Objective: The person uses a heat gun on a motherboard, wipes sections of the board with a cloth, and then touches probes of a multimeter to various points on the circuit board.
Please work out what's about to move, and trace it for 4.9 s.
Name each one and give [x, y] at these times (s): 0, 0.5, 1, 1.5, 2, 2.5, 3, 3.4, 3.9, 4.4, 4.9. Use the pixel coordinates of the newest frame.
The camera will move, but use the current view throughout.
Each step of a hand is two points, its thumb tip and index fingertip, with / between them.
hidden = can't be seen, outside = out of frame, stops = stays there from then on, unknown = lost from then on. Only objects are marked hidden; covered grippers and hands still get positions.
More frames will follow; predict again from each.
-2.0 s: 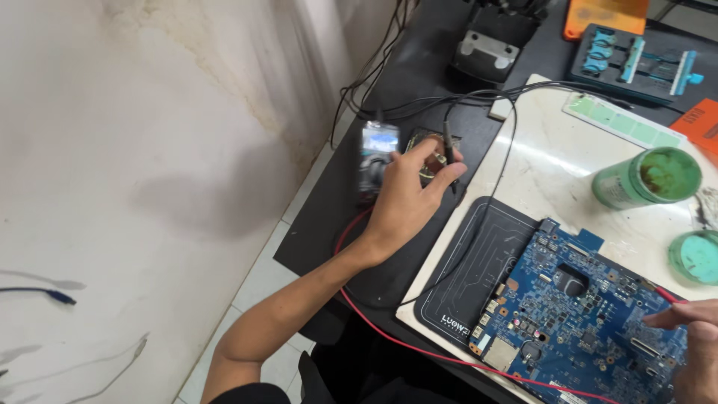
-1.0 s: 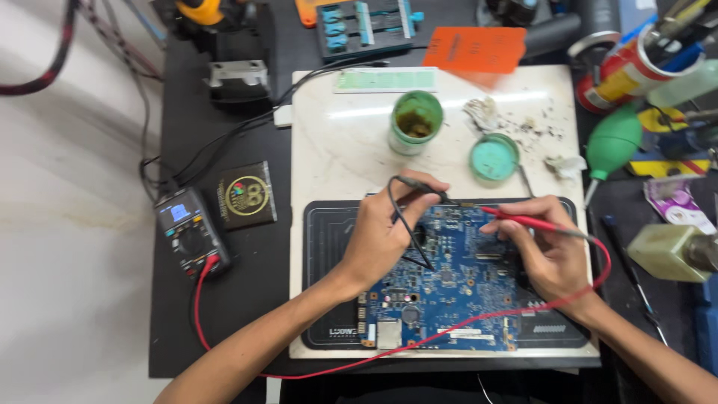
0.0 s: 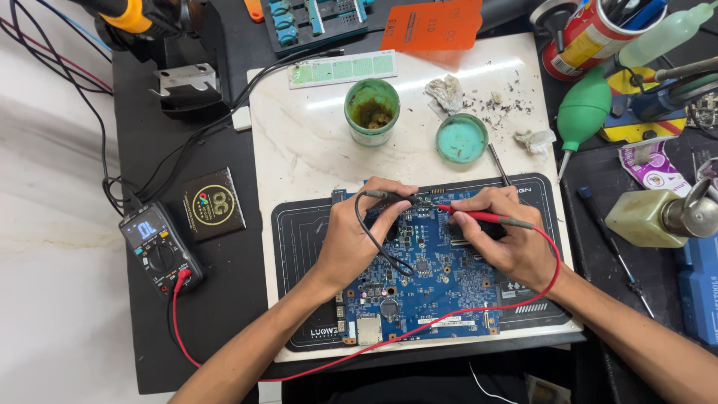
black multimeter probe: [395, 196] [396, 198] [398, 198] [398, 200] [378, 190] [339, 191] [342, 211] [344, 250] [347, 186] [379, 204] [376, 202]
red multimeter probe: [482, 215] [484, 215] [485, 214] [484, 214] [502, 205] [494, 197] [506, 201] [529, 223] [497, 207] [491, 226] [481, 228]
left hand: [405, 206]/[409, 191] [406, 207]/[410, 193] [408, 208]/[413, 193] [408, 208]/[413, 194] [392, 196]/[397, 181] [360, 194]/[362, 181] [366, 209]/[358, 194] [372, 241]/[358, 229] [365, 191]/[370, 179] [392, 211]/[395, 199] [388, 211]/[394, 202]
right hand: [461, 220]/[457, 206] [461, 219]/[457, 205] [462, 219]/[457, 205] [461, 218]/[456, 203] [474, 203]/[472, 191] [477, 199]/[472, 182] [490, 199]/[486, 189] [507, 224]/[512, 211] [479, 201]/[476, 191] [466, 223]/[467, 211] [457, 229]/[460, 219]

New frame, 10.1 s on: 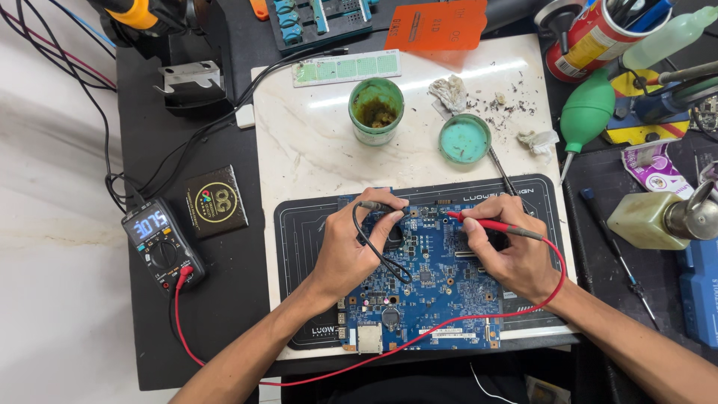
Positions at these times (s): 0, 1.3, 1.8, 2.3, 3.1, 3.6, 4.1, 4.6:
red multimeter probe: [494, 224] [537, 224] [543, 219] [527, 247] [478, 250] [473, 262] stops
right hand: [468, 226]/[470, 216] [511, 212]/[514, 215] [524, 211]/[525, 215] [501, 233]/[502, 231] [456, 254]/[457, 246] [451, 261]/[451, 253] stops

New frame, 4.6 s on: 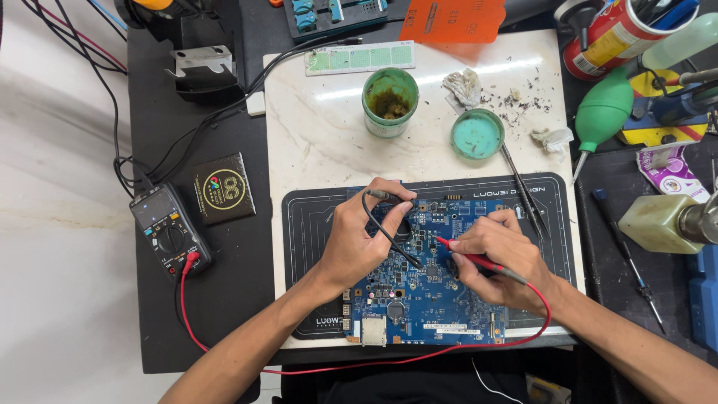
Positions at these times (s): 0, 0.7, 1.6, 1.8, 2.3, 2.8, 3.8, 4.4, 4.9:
red multimeter probe: [480, 260] [464, 290] [446, 286] [446, 287] [446, 287] [446, 288] [448, 289] [452, 285] [487, 251]
right hand: [456, 258]/[456, 249] [443, 276]/[441, 266] [435, 288]/[427, 267] [434, 287]/[428, 268] [434, 286]/[430, 269] [434, 286]/[431, 267] [432, 284]/[431, 269] [434, 284]/[434, 266] [463, 247]/[468, 239]

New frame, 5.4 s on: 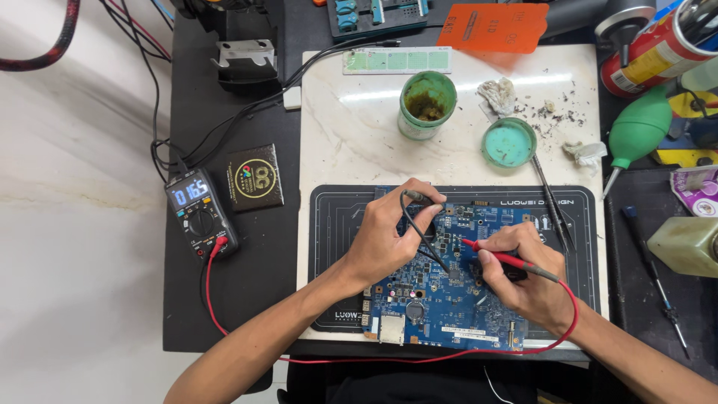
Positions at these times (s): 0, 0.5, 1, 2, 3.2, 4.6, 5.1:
black multimeter probe: [423, 199] [423, 199] [422, 199] [419, 198] [420, 198] [406, 240] [392, 261]
red multimeter probe: [509, 259] [509, 257] [511, 256] [504, 298] [524, 269] [503, 283] [490, 281]
left hand: [436, 210]/[439, 201] [434, 210]/[438, 200] [436, 209]/[437, 198] [436, 209]/[437, 200] [436, 209]/[437, 199] [418, 255]/[423, 244] [408, 275]/[412, 263]
right hand: [484, 254]/[489, 249] [484, 252]/[489, 244] [484, 251]/[490, 245] [483, 280]/[482, 274] [498, 263]/[500, 258] [481, 285]/[480, 274] [471, 286]/[470, 276]

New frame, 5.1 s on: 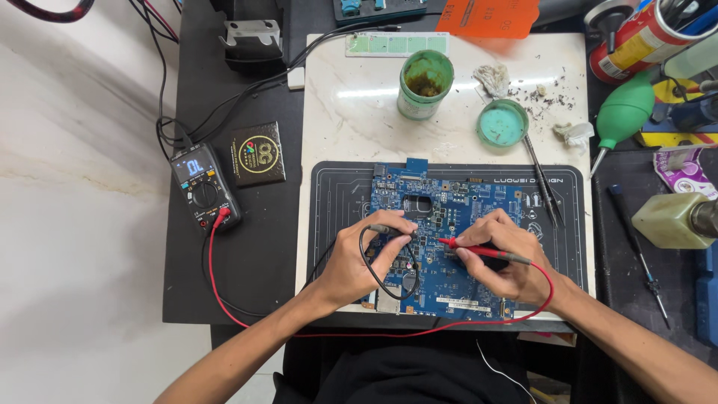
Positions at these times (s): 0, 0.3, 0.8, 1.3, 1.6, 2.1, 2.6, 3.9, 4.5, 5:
black multimeter probe: [389, 230] [387, 231] [392, 236] [385, 235] [385, 236] [372, 209] [262, 157] [262, 133] stops
red multimeter probe: [482, 250] [480, 249] [480, 251] [474, 249] [475, 248] [474, 251] [292, 109] [275, 118] stops
black digital multimeter: [205, 192] [205, 192] [205, 192] [205, 192] [205, 192] [205, 192] [205, 192] [194, 186] [192, 185] [201, 185]
left hand: [404, 242]/[409, 230] [404, 240]/[411, 229] [405, 245]/[411, 238] [404, 248]/[411, 239] [405, 249]/[411, 239] [382, 233]/[386, 221] [227, 188]/[295, 197] [171, 217]/[170, 152] [175, 210]/[174, 148] [185, 202]/[182, 154]
right hand: [464, 256]/[463, 245] [462, 255]/[462, 244] [460, 257]/[461, 248] [460, 258]/[459, 249] [460, 259]/[459, 251] [436, 240]/[439, 235] [273, 136]/[286, 117] [188, 202]/[195, 182] [212, 194]/[189, 188] [277, 222]/[239, 188]

